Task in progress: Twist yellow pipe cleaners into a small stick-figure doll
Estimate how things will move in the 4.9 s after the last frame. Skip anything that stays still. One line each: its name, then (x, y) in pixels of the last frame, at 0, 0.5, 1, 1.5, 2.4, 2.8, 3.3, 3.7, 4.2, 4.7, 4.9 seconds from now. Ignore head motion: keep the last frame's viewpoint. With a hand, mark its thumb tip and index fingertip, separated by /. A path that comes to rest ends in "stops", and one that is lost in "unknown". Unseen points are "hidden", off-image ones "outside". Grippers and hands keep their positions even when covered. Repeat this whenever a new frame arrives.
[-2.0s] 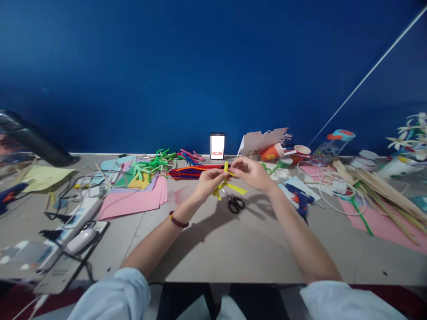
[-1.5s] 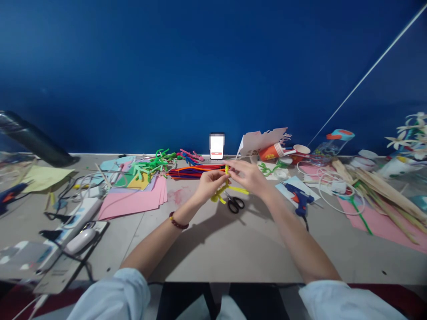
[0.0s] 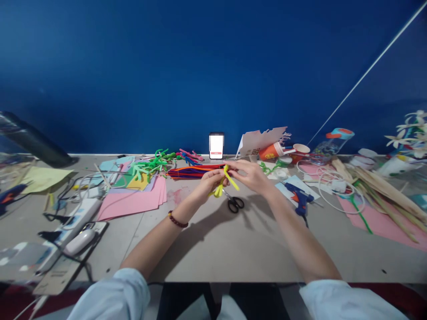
right hand: (231, 170)/(222, 164) (228, 170)/(230, 170) (230, 173)/(226, 176) (227, 174)/(226, 177) (227, 172)/(224, 170) (225, 168)/(225, 170) (225, 167)/(228, 175) (226, 172)/(224, 172) (228, 173)/(228, 175) (226, 173)/(223, 170) (226, 173)/(223, 171)

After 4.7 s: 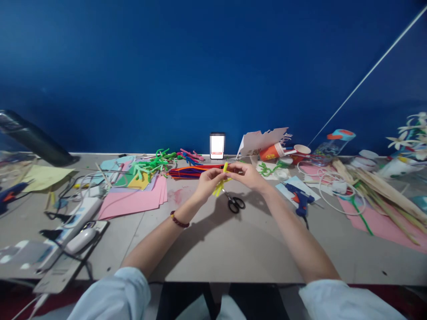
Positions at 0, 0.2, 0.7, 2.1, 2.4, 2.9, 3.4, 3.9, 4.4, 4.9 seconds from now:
yellow pipe cleaner doll: (222, 180) (223, 181) (230, 197) (223, 185) (221, 189) (224, 186) (222, 189) (223, 195) (224, 180) (224, 179)
left hand: (229, 174)/(226, 175) (228, 173)/(226, 176) (230, 189)/(230, 194) (226, 172)/(226, 181) (226, 178)/(226, 185) (231, 176)/(226, 176) (229, 179)/(231, 185) (229, 185)/(232, 192) (228, 173)/(227, 172) (228, 176)/(228, 177)
right hand: (227, 173)/(224, 170) (226, 173)/(224, 171) (230, 183)/(227, 187) (227, 169)/(225, 172) (227, 171)/(225, 175) (226, 171)/(225, 170) (229, 175)/(226, 177) (229, 179)/(229, 182) (228, 168)/(228, 169) (228, 171)/(225, 170)

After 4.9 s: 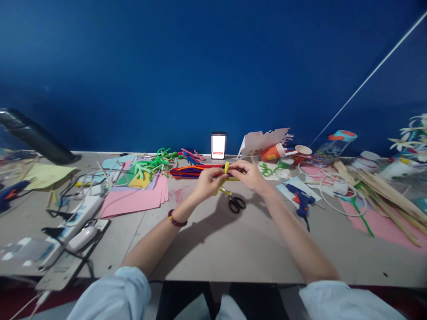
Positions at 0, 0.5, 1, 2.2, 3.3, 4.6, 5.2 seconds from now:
yellow pipe cleaner doll: (225, 179) (228, 192) (226, 179) (231, 186) (230, 190) (227, 173) (228, 177)
left hand: (229, 175)/(229, 177) (232, 186)/(233, 191) (230, 175)/(228, 174) (233, 179)/(234, 185) (232, 185)/(230, 189) (224, 173)/(223, 176) (227, 175)/(227, 178)
right hand: (229, 171)/(226, 169) (230, 178)/(229, 182) (228, 170)/(227, 169) (231, 175)/(231, 176) (230, 179)/(227, 181) (226, 167)/(227, 168) (228, 170)/(227, 169)

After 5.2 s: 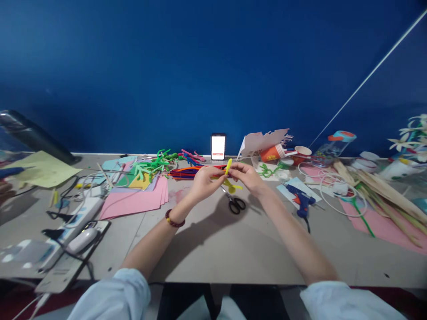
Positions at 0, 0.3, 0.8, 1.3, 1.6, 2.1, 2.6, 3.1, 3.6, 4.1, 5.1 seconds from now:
yellow pipe cleaner doll: (228, 178) (232, 190) (232, 185) (226, 181) (225, 182) (224, 190) (226, 178) (223, 180) stops
left hand: (227, 175)/(227, 179) (233, 183)/(232, 187) (232, 178)/(231, 180) (227, 174)/(225, 175) (229, 173)/(228, 176) (229, 181)/(228, 188) (217, 162)/(224, 167) (225, 175)/(224, 179) (230, 177)/(227, 181) (231, 180)/(230, 182) (231, 175)/(230, 176)
right hand: (228, 171)/(227, 170) (232, 175)/(230, 177) (231, 170)/(231, 173) (226, 168)/(229, 170) (228, 169)/(226, 169) (228, 175)/(227, 180) (230, 166)/(231, 168) (226, 171)/(227, 174) stops

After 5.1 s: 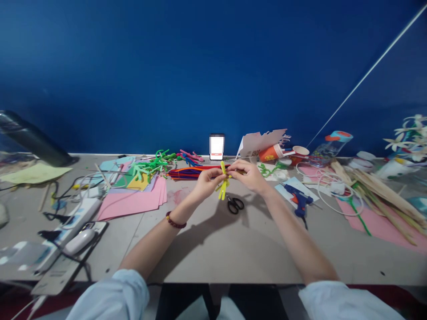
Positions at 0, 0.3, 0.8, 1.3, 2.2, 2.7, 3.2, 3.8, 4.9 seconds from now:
yellow pipe cleaner doll: (224, 181) (225, 181) (225, 181) (227, 184) (230, 190) (224, 175) (222, 174) (222, 185) (222, 177)
left hand: (229, 175)/(228, 176) (230, 176)/(229, 178) (230, 176)/(229, 177) (232, 181)/(231, 184) (231, 186)/(233, 190) (233, 180)/(228, 171) (225, 171)/(223, 174) (225, 175)/(226, 180) (222, 171)/(224, 172)
right hand: (228, 172)/(226, 172) (229, 171)/(227, 172) (227, 171)/(227, 172) (229, 176)/(225, 174) (229, 180)/(227, 181) (228, 167)/(227, 166) (227, 169)/(226, 166) (228, 172)/(225, 174) (225, 169)/(223, 168)

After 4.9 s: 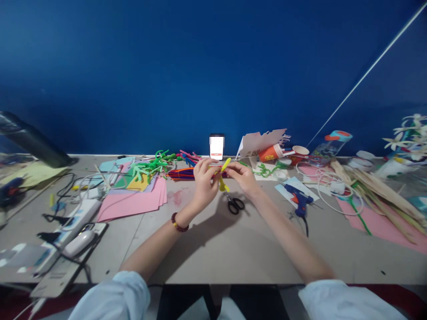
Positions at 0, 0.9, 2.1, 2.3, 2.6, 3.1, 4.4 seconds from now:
yellow pipe cleaner doll: (222, 177) (230, 184) (224, 188) (224, 184) (223, 181) (225, 175) (224, 180)
left hand: (222, 171)/(224, 172) (231, 178)/(230, 178) (228, 181)/(226, 182) (224, 174)/(224, 174) (226, 173)/(223, 173) (224, 176)/(224, 179) (228, 174)/(229, 184)
right hand: (225, 169)/(224, 168) (228, 172)/(226, 172) stops

